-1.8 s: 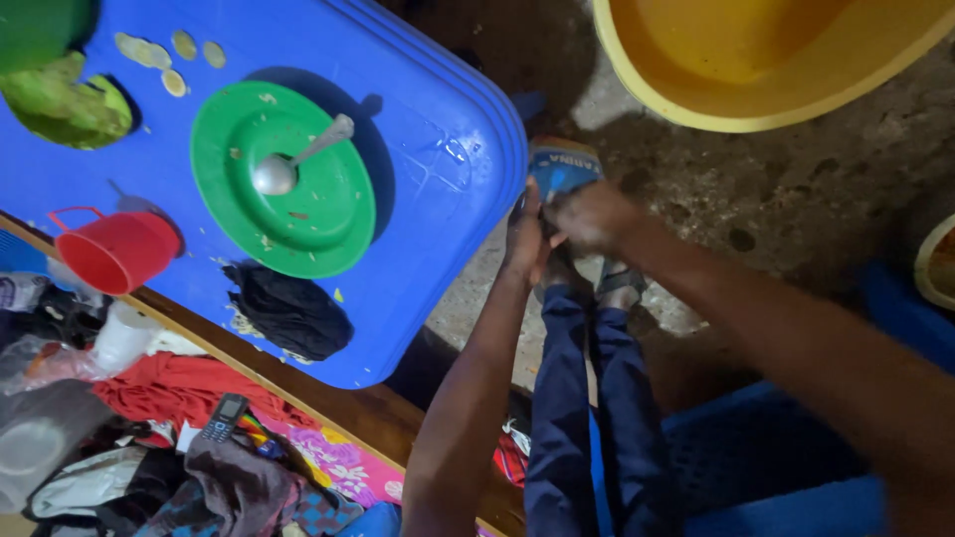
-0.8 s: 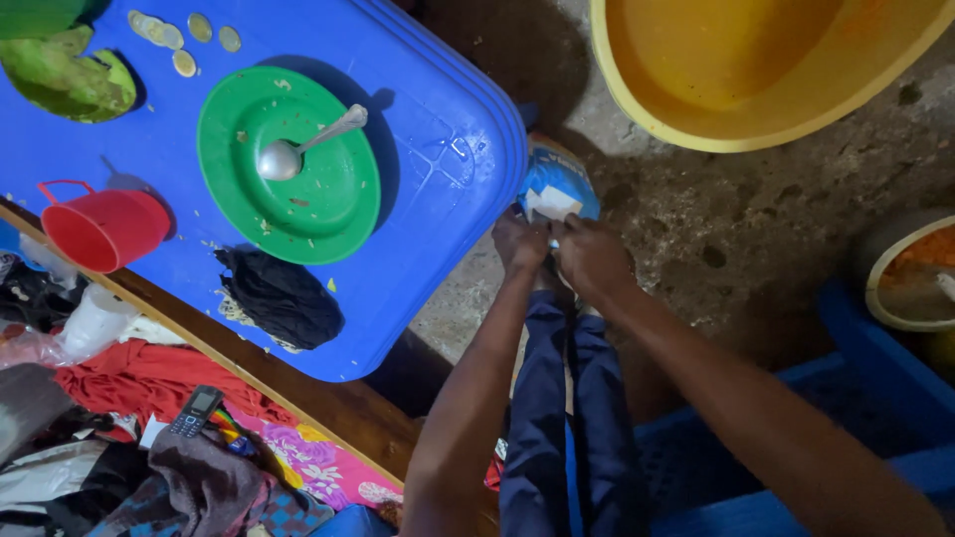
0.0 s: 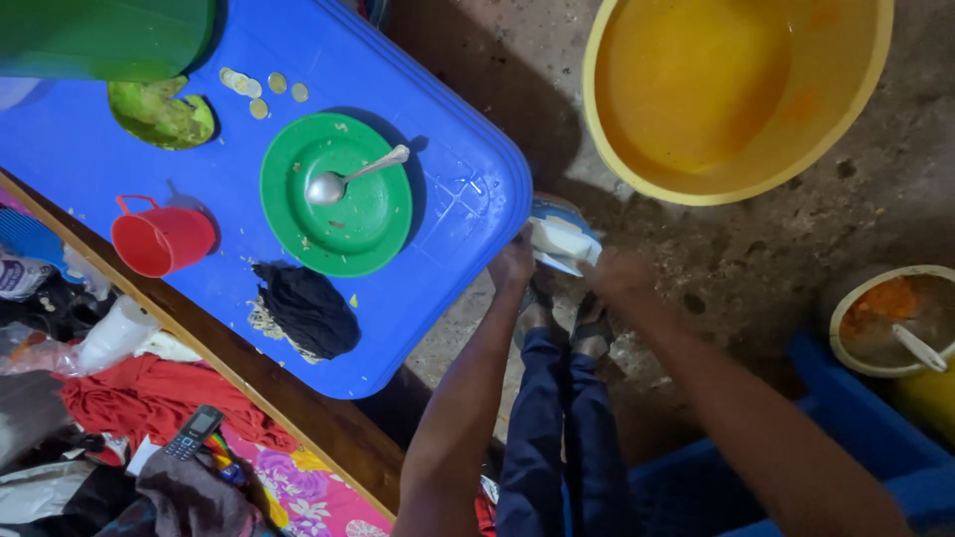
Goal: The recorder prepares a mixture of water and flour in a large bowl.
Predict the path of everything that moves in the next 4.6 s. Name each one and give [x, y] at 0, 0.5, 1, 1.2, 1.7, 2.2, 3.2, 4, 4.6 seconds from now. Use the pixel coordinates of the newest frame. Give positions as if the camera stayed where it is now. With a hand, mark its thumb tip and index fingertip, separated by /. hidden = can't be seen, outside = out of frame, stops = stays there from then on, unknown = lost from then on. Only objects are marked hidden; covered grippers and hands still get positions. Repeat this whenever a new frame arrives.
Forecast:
blue Farina flour packet: [561, 239] [565, 225] [564, 217] [628, 180] stops
blue Farina flour packet: hidden hidden hidden hidden outside outside outside [634, 231] [621, 235]
left hand: [528, 224]/[514, 214] [512, 247]/[502, 243] [527, 227]/[519, 227] [518, 295]/[522, 292] [438, 505]/[447, 490] outside outside [619, 220]/[607, 219] [591, 264]/[602, 249]
right hand: [582, 261]/[612, 263] [595, 218]/[609, 218] [593, 215]/[594, 246] [541, 333]/[549, 330] outside/[455, 527] outside outside [669, 247]/[670, 237] [656, 270]/[664, 265]

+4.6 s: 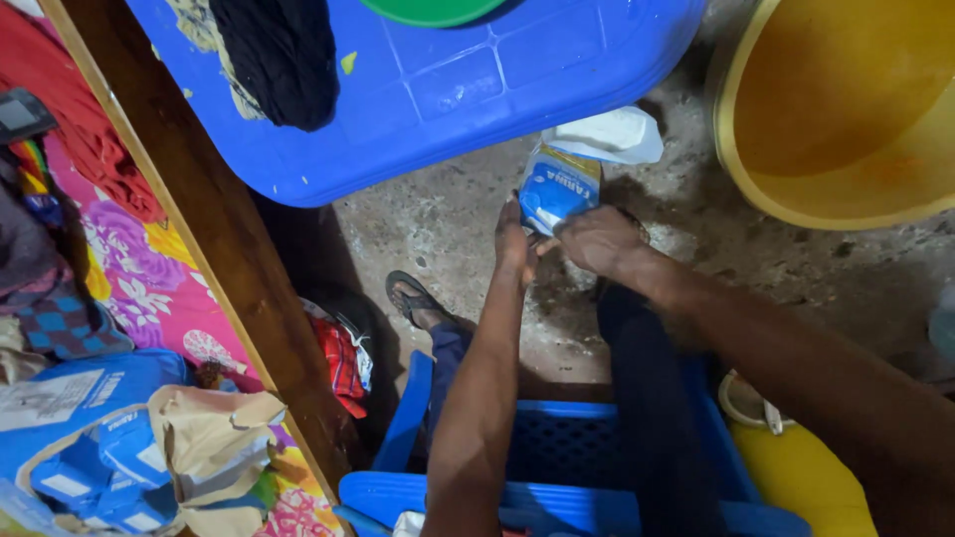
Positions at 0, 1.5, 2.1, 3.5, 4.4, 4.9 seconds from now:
blue Farina flour packet: [558, 189] [581, 177] [580, 190] [613, 156] stops
blue Farina flour packet: hidden hidden hidden [129, 460] [156, 494] [487, 356]
left hand: [507, 202]/[523, 194] [524, 182]/[525, 182] [540, 171]/[539, 161] [196, 474]/[194, 467] [227, 521]/[243, 473] [494, 358]/[530, 338]
right hand: [563, 241]/[570, 242] [611, 218]/[624, 224] [619, 232]/[612, 230] [166, 458]/[165, 436] outside/[98, 506] [498, 373]/[500, 339]

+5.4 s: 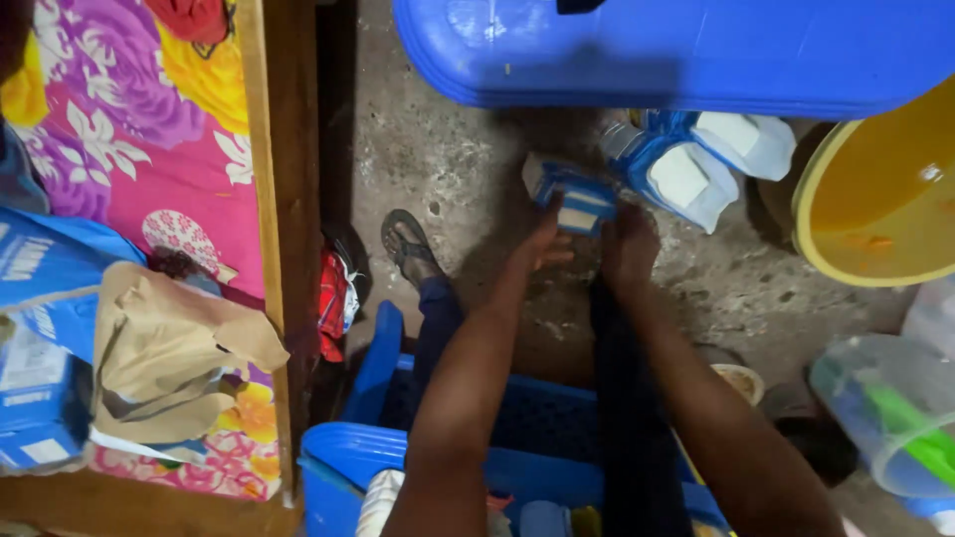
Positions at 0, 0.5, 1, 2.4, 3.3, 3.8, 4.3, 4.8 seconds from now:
blue Farina flour packet: [571, 195] [579, 199] [591, 190] [622, 194] [687, 194] stops
blue Farina flour packet: hidden hidden hidden hidden [141, 285] [103, 310] [71, 413] [521, 309]
left hand: [558, 192]/[563, 208] [558, 187]/[562, 203] [569, 189]/[568, 193] [599, 186]/[594, 168] [437, 223]/[438, 206] [154, 332]/[18, 345] [112, 447]/[9, 459] [480, 352]/[454, 326]
right hand: [601, 224]/[616, 211] [611, 228]/[625, 223] [617, 235]/[626, 232] [660, 260]/[652, 245] [507, 237]/[506, 232] [288, 303]/[294, 297] [379, 295]/[380, 286] [585, 277]/[577, 270]

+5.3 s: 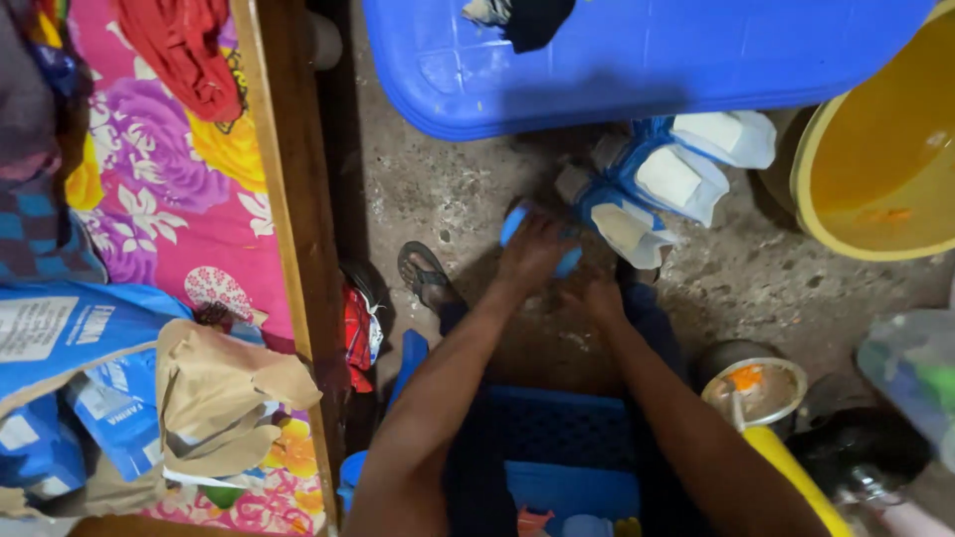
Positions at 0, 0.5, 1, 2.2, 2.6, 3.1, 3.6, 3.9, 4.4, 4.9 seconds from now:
blue Farina flour packet: [540, 242] [554, 236] [545, 238] [560, 243] [556, 238] [565, 244] [572, 240] [589, 236] [594, 246] [594, 246]
left hand: [556, 248]/[569, 228] [559, 253]/[523, 211] [538, 233]/[513, 225] [538, 246]/[540, 249] [534, 235]/[543, 244] [552, 268]/[537, 233] [536, 231]/[529, 230] [543, 238]/[547, 239] [537, 234]/[543, 227] [263, 381]/[267, 373]
right hand: [568, 285]/[570, 274] [581, 256]/[582, 251] [561, 277]/[570, 278] [553, 287]/[555, 273] [553, 279]/[556, 264] [553, 294]/[562, 279] [591, 288]/[599, 285] [620, 284]/[626, 287] [615, 274]/[616, 274] [394, 302]/[398, 296]

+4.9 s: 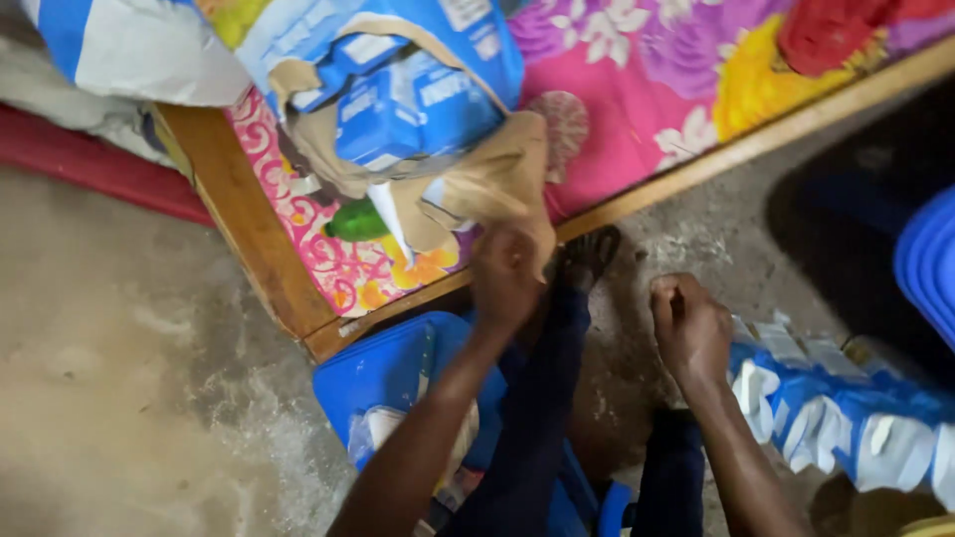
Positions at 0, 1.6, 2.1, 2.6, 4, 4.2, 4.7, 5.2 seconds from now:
blue Farina flour packet: [385, 122] [440, 176] [603, 462] [676, 380] [690, 373] [700, 378] [694, 380] [680, 375]
left hand: [528, 232]/[532, 229] [430, 193]/[409, 164] [549, 472]/[549, 437] [696, 365]/[678, 340] [689, 357]/[672, 358] [691, 355]/[677, 359] [693, 361]/[676, 358] [675, 366]/[661, 356]
right hand: [660, 287]/[661, 285] [460, 183]/[499, 181] [623, 530]/[618, 483] [659, 405]/[631, 405] [663, 420]/[667, 417] [692, 424]/[700, 425] [676, 433]/[677, 425] [653, 413]/[664, 418]

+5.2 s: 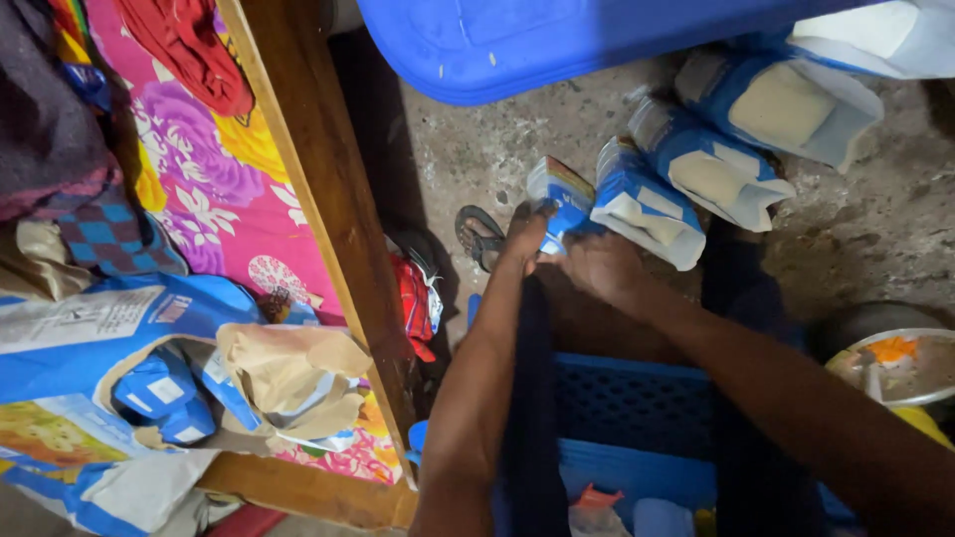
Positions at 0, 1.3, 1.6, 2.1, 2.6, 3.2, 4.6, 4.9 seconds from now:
blue Farina flour packet: [561, 204] [568, 205] [579, 204] [610, 146] [612, 118] stops
blue Farina flour packet: [218, 380] [218, 380] [218, 380] [218, 380] [218, 380] [271, 378] [640, 420] outside
left hand: [548, 204]/[543, 204] [543, 199]/[533, 177] [587, 177]/[588, 162] [613, 111]/[630, 87] [389, 252]/[388, 235] [283, 347]/[281, 355] [530, 325]/[589, 280] [932, 327]/outside
right hand: [563, 265]/[579, 256] [587, 265]/[595, 250] [577, 263]/[583, 260] [585, 204]/[587, 208] [510, 246]/[507, 235] [251, 399]/[257, 371] outside/[950, 513] unknown

